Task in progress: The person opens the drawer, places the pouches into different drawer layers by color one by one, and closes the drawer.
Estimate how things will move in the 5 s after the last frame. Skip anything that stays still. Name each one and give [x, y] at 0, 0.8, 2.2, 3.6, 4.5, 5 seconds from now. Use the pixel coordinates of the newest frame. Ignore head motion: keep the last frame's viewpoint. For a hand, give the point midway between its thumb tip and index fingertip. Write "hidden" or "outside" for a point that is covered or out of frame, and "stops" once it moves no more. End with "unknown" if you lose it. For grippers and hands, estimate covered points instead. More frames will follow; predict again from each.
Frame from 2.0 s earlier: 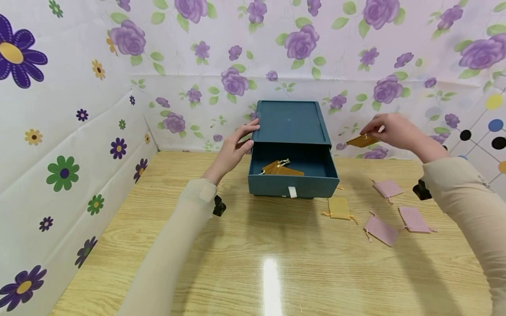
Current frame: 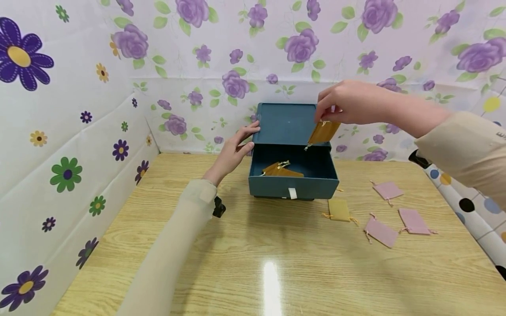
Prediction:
brown drawstring pouch: [323, 133] [295, 147] [286, 157] [275, 168] stops
right hand: [316, 125] [289, 143] [280, 150] [266, 153] [281, 149] [296, 156]

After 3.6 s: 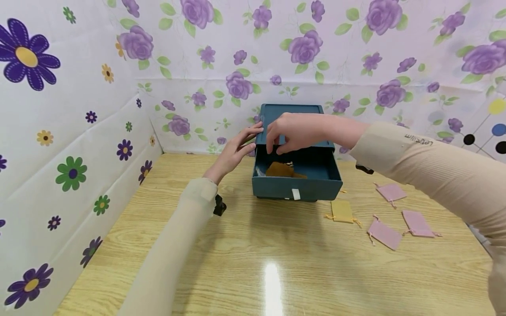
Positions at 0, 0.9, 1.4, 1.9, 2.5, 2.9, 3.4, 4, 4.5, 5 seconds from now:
teal top drawer with white tab: [296, 178] [296, 178] [296, 178] [296, 178] [296, 178] [296, 178] [297, 176] [296, 173] [297, 167] [296, 166]
right hand: [270, 154] [286, 150] [301, 157] [307, 173] [304, 193] [296, 198] [293, 196] [293, 189] [293, 182] [293, 181]

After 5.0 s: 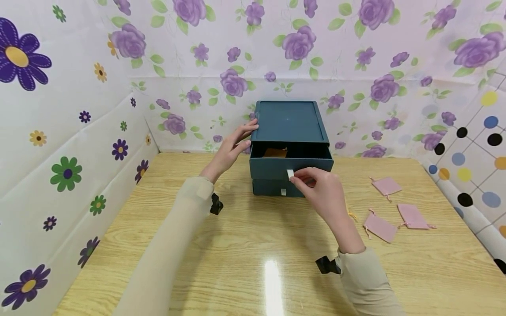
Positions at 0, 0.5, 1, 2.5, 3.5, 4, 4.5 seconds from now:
right hand: [288, 177] [288, 173] [287, 164] [287, 161] [283, 176] stops

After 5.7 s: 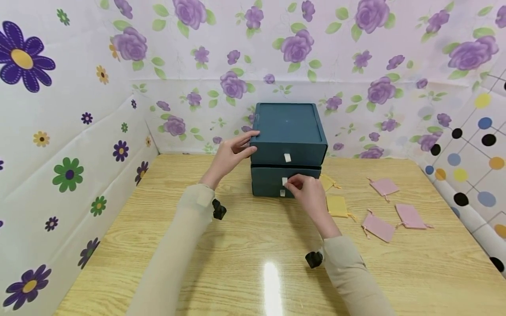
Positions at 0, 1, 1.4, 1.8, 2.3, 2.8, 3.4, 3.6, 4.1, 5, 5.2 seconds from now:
teal middle drawer with white tab: [286, 177] [287, 177] [286, 178] [287, 180] [287, 183] [287, 186] [287, 190] stops
right hand: [282, 183] [283, 183] [283, 185] [283, 189] [284, 195] [284, 202] [285, 209] [285, 211] [285, 215] [286, 215] [290, 214]

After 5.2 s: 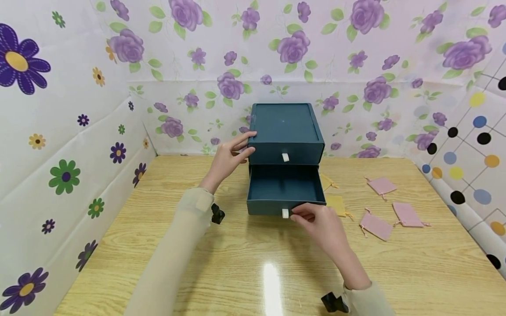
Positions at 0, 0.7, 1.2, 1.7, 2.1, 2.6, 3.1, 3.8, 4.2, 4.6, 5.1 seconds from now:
yellow drawstring pouch: [335, 205] [335, 205] [335, 205] [335, 205] [335, 205] [335, 206] [335, 206] [334, 193] [336, 173] [331, 165] [305, 173]
right hand: [287, 214] [321, 188] [335, 184] [336, 201] [335, 213] [336, 213] [337, 212] [341, 196] [344, 179] [340, 172] [315, 175]

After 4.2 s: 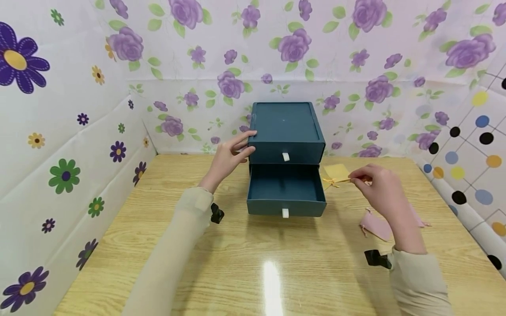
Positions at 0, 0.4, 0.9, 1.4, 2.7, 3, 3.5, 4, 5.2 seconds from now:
yellow drawstring pouch: [337, 173] [332, 166] [306, 173] [288, 180] [275, 181] [271, 183] [266, 183] [263, 187] [270, 193]
right hand: [345, 179] [341, 172] [315, 175] [298, 177] [281, 176] [275, 177] [269, 176] [265, 179] [267, 164]

